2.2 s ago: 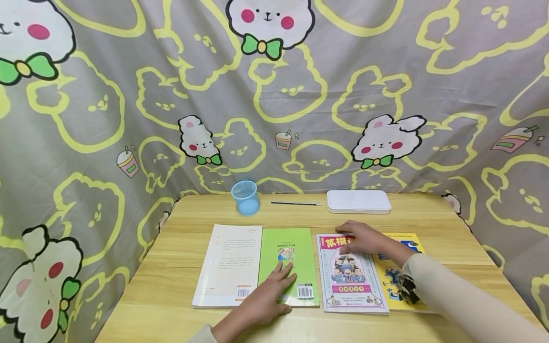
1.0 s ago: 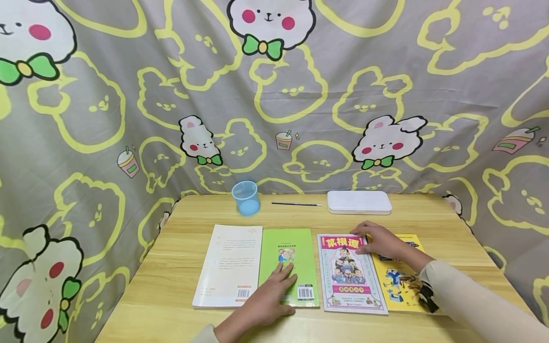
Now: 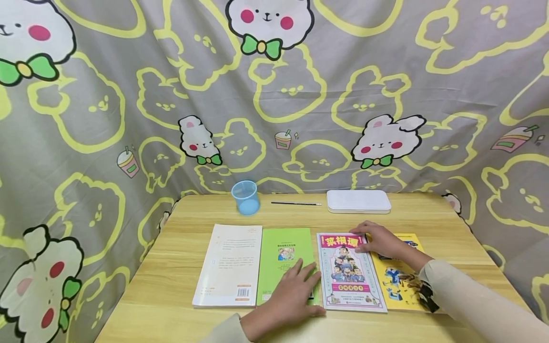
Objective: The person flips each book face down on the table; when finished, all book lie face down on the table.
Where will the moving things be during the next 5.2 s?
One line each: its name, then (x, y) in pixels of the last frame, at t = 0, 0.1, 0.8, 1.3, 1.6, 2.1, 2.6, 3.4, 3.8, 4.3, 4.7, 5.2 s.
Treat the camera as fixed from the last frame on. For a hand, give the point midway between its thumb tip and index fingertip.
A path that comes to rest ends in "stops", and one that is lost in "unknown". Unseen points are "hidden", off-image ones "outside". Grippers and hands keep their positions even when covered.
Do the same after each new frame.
left hand: (326, 295) (328, 296) (334, 300) (335, 301) (334, 300) (334, 300) (336, 293) (333, 279) (334, 277) stops

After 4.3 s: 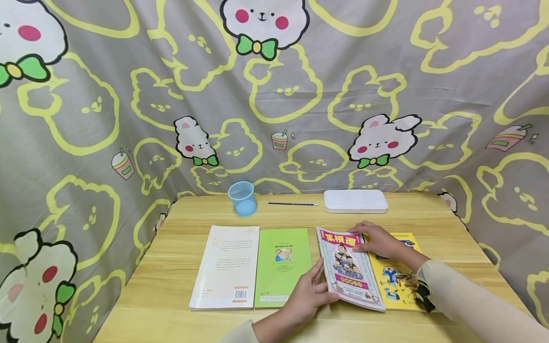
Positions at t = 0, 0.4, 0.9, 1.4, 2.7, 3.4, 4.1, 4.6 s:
pink and white book: (349, 268) (348, 267) (349, 266) (349, 265) (344, 263) (339, 262) (325, 257) (324, 256)
left hand: (331, 278) (332, 278) (334, 277) (336, 276) (338, 273) stops
right hand: (351, 241) (351, 241) (351, 240) (350, 239) (334, 231) (328, 221) (322, 215) (325, 214)

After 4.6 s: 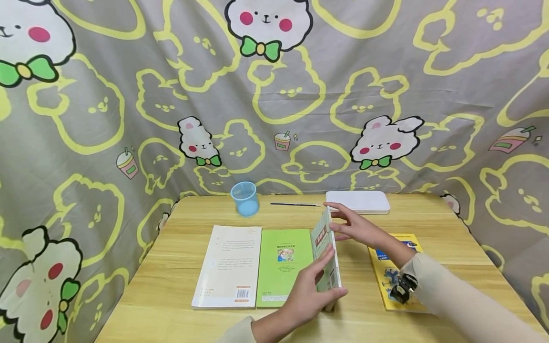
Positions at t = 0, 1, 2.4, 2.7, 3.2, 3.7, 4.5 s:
pink and white book: (326, 256) (336, 256) (349, 264) (349, 266) (349, 267) stops
left hand: (343, 270) (351, 275) (352, 299) (350, 303) (348, 307) (344, 302) (344, 301)
right hand: (327, 214) (339, 219) (358, 228) (361, 233) (363, 238) (363, 241) (361, 244)

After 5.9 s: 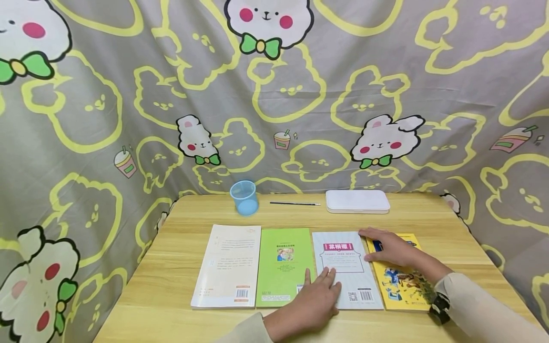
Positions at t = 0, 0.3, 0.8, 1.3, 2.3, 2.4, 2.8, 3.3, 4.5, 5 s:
right hand: (363, 245) (368, 243) (384, 242) (398, 243) (403, 242) stops

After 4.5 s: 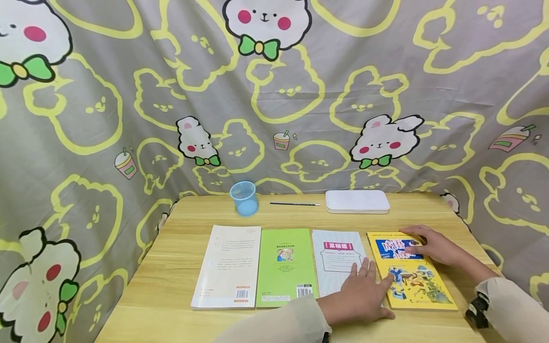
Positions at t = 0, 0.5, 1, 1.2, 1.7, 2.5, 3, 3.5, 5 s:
yellow book: (409, 269) (409, 269) (409, 269) (409, 269) (410, 268) (408, 266) (407, 265) (406, 262) (395, 257)
right hand: (404, 241) (404, 242) (404, 241) (404, 241) (404, 241) (403, 241) (403, 240) (401, 237) (393, 219)

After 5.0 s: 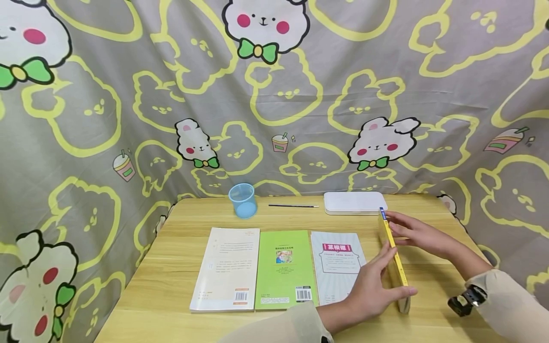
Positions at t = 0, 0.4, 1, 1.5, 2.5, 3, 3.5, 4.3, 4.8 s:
yellow book: (394, 258) (391, 256) (388, 256) (392, 257) (402, 261) (404, 263) (404, 263) (404, 267) (404, 268)
left hand: (409, 267) (410, 266) (410, 268) (406, 278) (409, 285) (409, 288) (407, 295) (403, 301) (404, 302)
right hand: (391, 221) (387, 216) (388, 216) (392, 216) (404, 217) (409, 220) (411, 222) (414, 234) (412, 239)

